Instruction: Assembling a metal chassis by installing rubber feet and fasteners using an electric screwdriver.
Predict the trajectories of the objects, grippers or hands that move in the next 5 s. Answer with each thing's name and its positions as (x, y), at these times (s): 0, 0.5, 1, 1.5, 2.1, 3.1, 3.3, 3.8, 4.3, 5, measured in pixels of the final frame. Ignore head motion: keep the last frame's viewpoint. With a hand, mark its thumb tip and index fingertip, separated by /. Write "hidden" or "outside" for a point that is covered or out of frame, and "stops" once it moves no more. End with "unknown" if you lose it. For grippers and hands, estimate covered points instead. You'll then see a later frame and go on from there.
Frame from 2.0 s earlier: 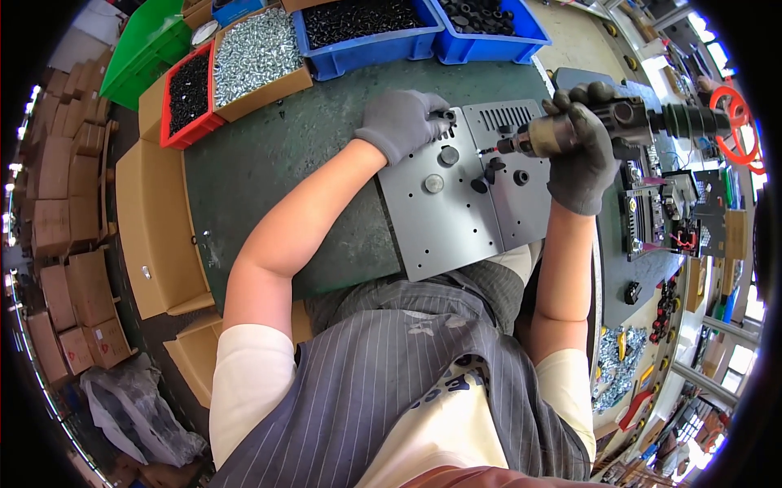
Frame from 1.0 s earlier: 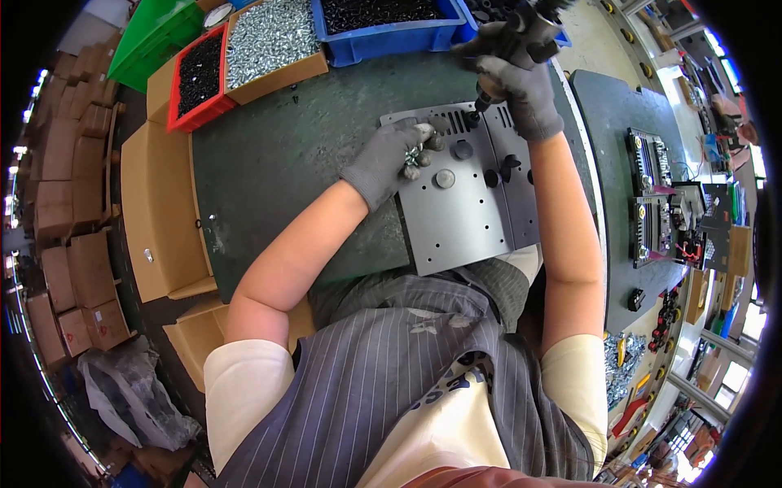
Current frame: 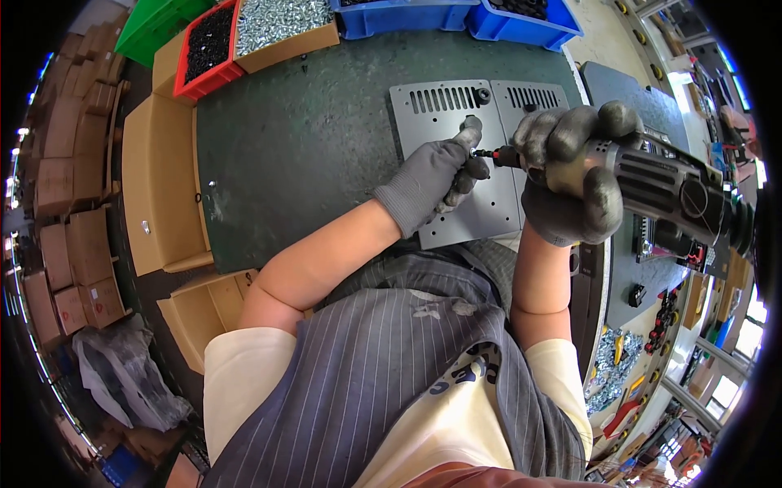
pneumatic screwdriver with orange hose: (629, 177) (624, 150) (601, 92) (477, 13) outside (645, 200) (644, 181) (641, 143) (612, 64) (542, 11)
black rubber foot: (472, 124) (472, 124) (472, 124) (472, 124) (472, 124) (472, 124) (472, 124) (489, 108) (502, 96) (499, 88)
black rubber foot: (450, 153) (447, 154) (418, 105) (419, 104) (414, 93) (405, 100) stops
left hand: (474, 131)/(481, 174) (460, 156)/(454, 144) (430, 113)/(422, 94) (423, 113)/(413, 97) (404, 89)/(407, 85) (486, 152)/(489, 198) (498, 164)/(490, 188) (456, 99)/(448, 84) (507, 103)/(500, 88) (501, 93)/(490, 81)
right hand: (604, 184)/(622, 108) (631, 152)/(617, 100) (572, 91)/(562, 50) (435, 30)/(438, 10) (414, 26)/(409, 5) (643, 214)/(654, 146) (658, 198)/(652, 142) (639, 142)/(626, 101) (591, 55)/(589, 36) (515, 33)/(517, 12)

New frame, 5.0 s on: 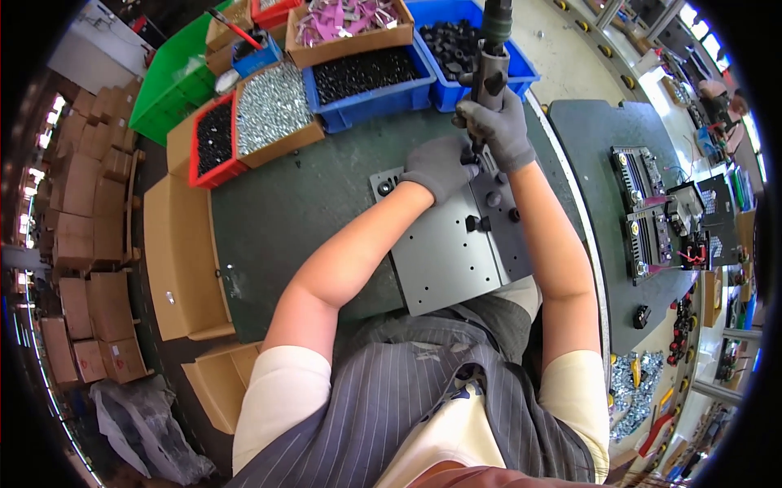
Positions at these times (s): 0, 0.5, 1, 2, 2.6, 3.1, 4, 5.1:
pneumatic screwdriver with orange hose: (490, 76) (579, 173) (602, 246) (637, 183) (567, 91) (561, 81) (578, 218) (587, 281)
black rubber foot: (500, 178) (500, 178) (500, 178) (493, 157) (522, 154) stops
handful of silver screws: hidden (406, 200) (454, 250) hidden hidden hidden (410, 237) hidden
left hand: (473, 161)/(463, 151) (411, 176)/(430, 170) (458, 211)/(479, 233) (498, 163)/(491, 149) (522, 161)/(518, 148) (525, 160)/(516, 146) (419, 215)/(440, 209) (461, 230)/(435, 271)
right hand: (468, 106)/(469, 82) (560, 184)/(556, 137) (595, 251)/(606, 200) (625, 176)/(625, 154) (542, 100)/(549, 93) (538, 97)/(541, 84) (634, 236)/(555, 184) (615, 298)/(629, 250)

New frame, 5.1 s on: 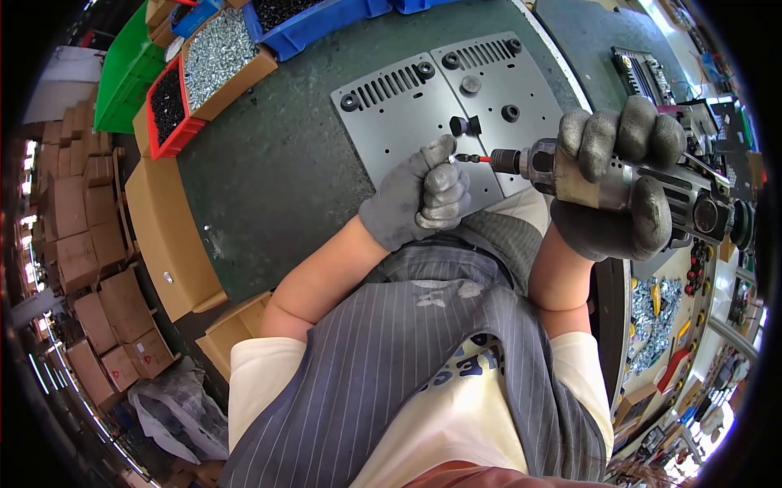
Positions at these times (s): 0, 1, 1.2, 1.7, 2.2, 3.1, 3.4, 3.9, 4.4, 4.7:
pneumatic screwdriver with orange hose: (617, 183) (679, 197) (686, 189) (661, 128) (644, 104) (635, 203) (637, 206) (646, 202) (649, 200) (626, 166)
black rubber foot: (473, 126) (473, 126) (473, 126) (473, 126) (473, 126) (473, 126) (473, 126) (492, 148) (509, 170) (513, 177)
black rubber foot: (510, 112) (522, 112) (564, 147) (572, 152) (572, 152) (572, 152) (572, 152) (572, 152) (572, 152) hidden
handful of silver screws: hidden hidden hidden hidden (459, 144) (468, 199) hidden hidden hidden hidden
left hand: (445, 132)/(420, 185) (522, 122)/(517, 105) (561, 155)/(559, 137) (571, 159)/(568, 145) (485, 115)/(498, 113) (485, 150)/(495, 178) (489, 155)/(495, 194) (480, 146)/(479, 125) (499, 173)/(505, 152) (510, 188)/(510, 168)
right hand: (654, 209)/(669, 142) (679, 191)/(692, 147) (682, 178)/(697, 147) (632, 118)/(638, 97) (628, 108)/(629, 76) (658, 223)/(682, 162) (660, 227)/(687, 169) (673, 214)/(687, 166) (660, 199)/(675, 150) (596, 161)/(606, 115)

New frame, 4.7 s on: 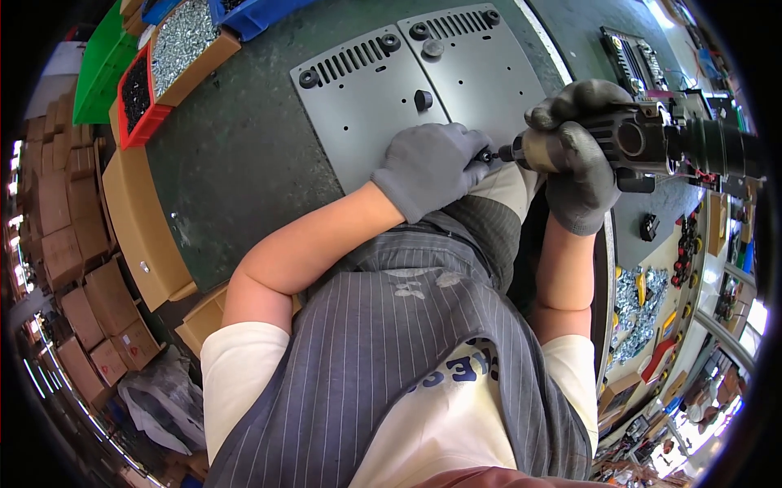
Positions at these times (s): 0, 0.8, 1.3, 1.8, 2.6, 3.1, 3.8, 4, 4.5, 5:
pneumatic screwdriver with orange hose: (611, 144) (626, 123) (595, 137) (604, 179) (623, 170) (582, 168) (544, 123) (605, 170) (609, 186) (627, 177)
black rubber foot: (423, 100) (423, 100) (423, 100) (423, 100) (402, 102) (453, 170) stops
black rubber foot: (431, 49) (431, 49) (431, 49) (431, 49) (431, 49) (431, 49) (431, 49) (431, 49) (431, 49) (400, 98)
handful of silver screws: hidden (365, 113) (406, 147) (414, 164) hidden hidden (376, 142) (379, 146) (409, 180) hidden
left hand: (482, 166)/(482, 145) (374, 78)/(403, 68) (410, 108)/(445, 115) (419, 113)/(454, 116) (416, 115)/(408, 94) (453, 184)/(458, 159) (392, 94)/(414, 93) (387, 93)/(419, 111) (429, 121)/(450, 166) (446, 48)/(444, 38)
right hand: (575, 137)/(588, 86) (634, 127)/(632, 53) (637, 163)/(652, 64) (631, 207)/(667, 133) (651, 182)/(666, 120) (577, 162)/(601, 103) (501, 138)/(503, 74) (609, 188)/(639, 100) (648, 220)/(677, 136) (642, 189)/(654, 123)

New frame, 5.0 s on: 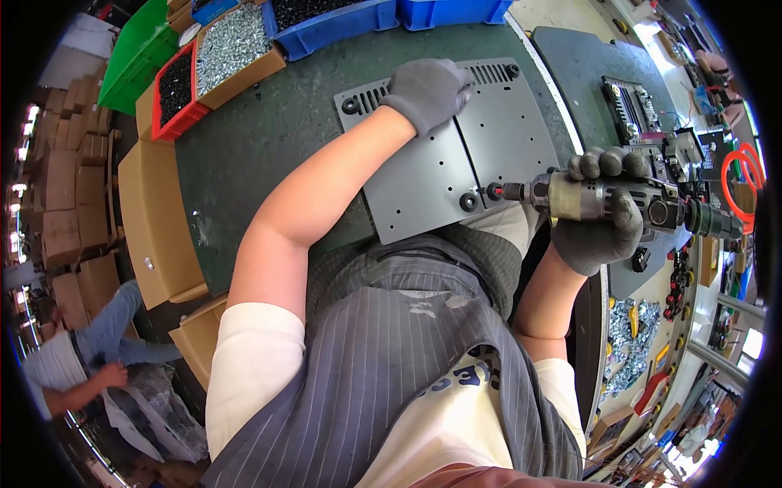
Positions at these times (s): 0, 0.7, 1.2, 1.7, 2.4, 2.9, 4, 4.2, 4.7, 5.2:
pneumatic screwdriver with orange hose: (617, 201) (542, 204) (466, 204) (447, 161) (365, 176) (420, 136) (420, 132) (419, 127) (420, 127) (425, 137)
black rubber foot: (428, 131) (386, 196) (402, 228) (399, 227) stops
handful of small black screws: hidden hidden hidden hidden hidden hidden hidden (183, 93) (165, 103) (211, 93)
left hand: (469, 93)/(468, 84) (396, 212)/(395, 184) (417, 241)/(408, 214) (418, 234)/(404, 213) (321, 138)/(358, 146) (244, 5)/(255, 16) (185, 100)/(181, 94) (188, 93)/(185, 89) (160, 89)/(169, 84) (208, 62)/(225, 55)
right hand: (629, 209)/(639, 156) (561, 214)/(568, 139) (418, 216)/(440, 163) (398, 208)/(392, 163) (423, 182)/(389, 165) (418, 168)/(416, 141) (429, 163)/(415, 135) (427, 162)/(414, 136) (427, 159)/(418, 133) (431, 172)/(425, 149)

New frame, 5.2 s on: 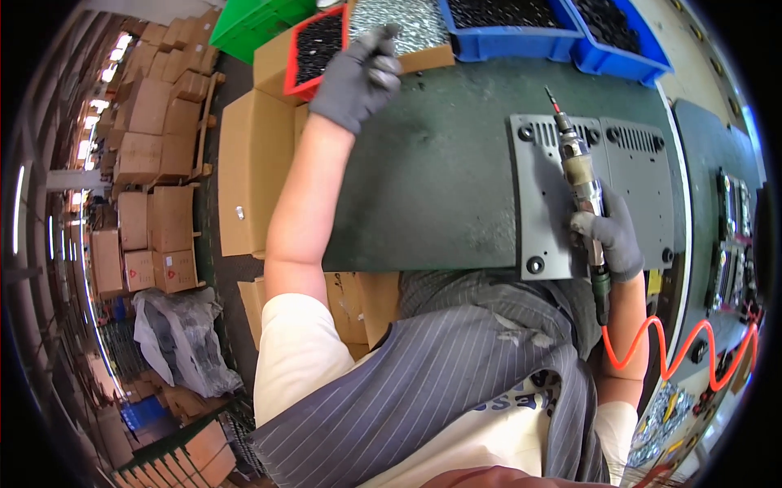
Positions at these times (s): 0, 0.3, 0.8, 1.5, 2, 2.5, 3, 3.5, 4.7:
pneumatic screwdriver with orange hose: (583, 189) (586, 273) (602, 312) (596, 354) (590, 342) (591, 344) (590, 340) (592, 340) (587, 305)
handful of small black screws: (370, 67) (508, 160) (568, 214) (555, 185) (560, 191) (558, 192) (559, 198) (561, 197) (515, 194)
left hand: (372, 33)/(393, 32) (519, 131)/(542, 143) (602, 194)/(600, 205) (561, 171)/(582, 167) (565, 177)/(581, 174) (571, 173)/(586, 178) (572, 180)/(589, 182) (570, 185)/(591, 182) (533, 172)/(548, 170)
right hand: (582, 227)/(577, 198) (575, 327)/(577, 261) (584, 354)/(599, 298) (581, 387)/(591, 342) (578, 372)/(587, 332) (576, 372)/(588, 331) (571, 365)/(594, 331) (576, 371)/(590, 330) (578, 350)/(578, 286)

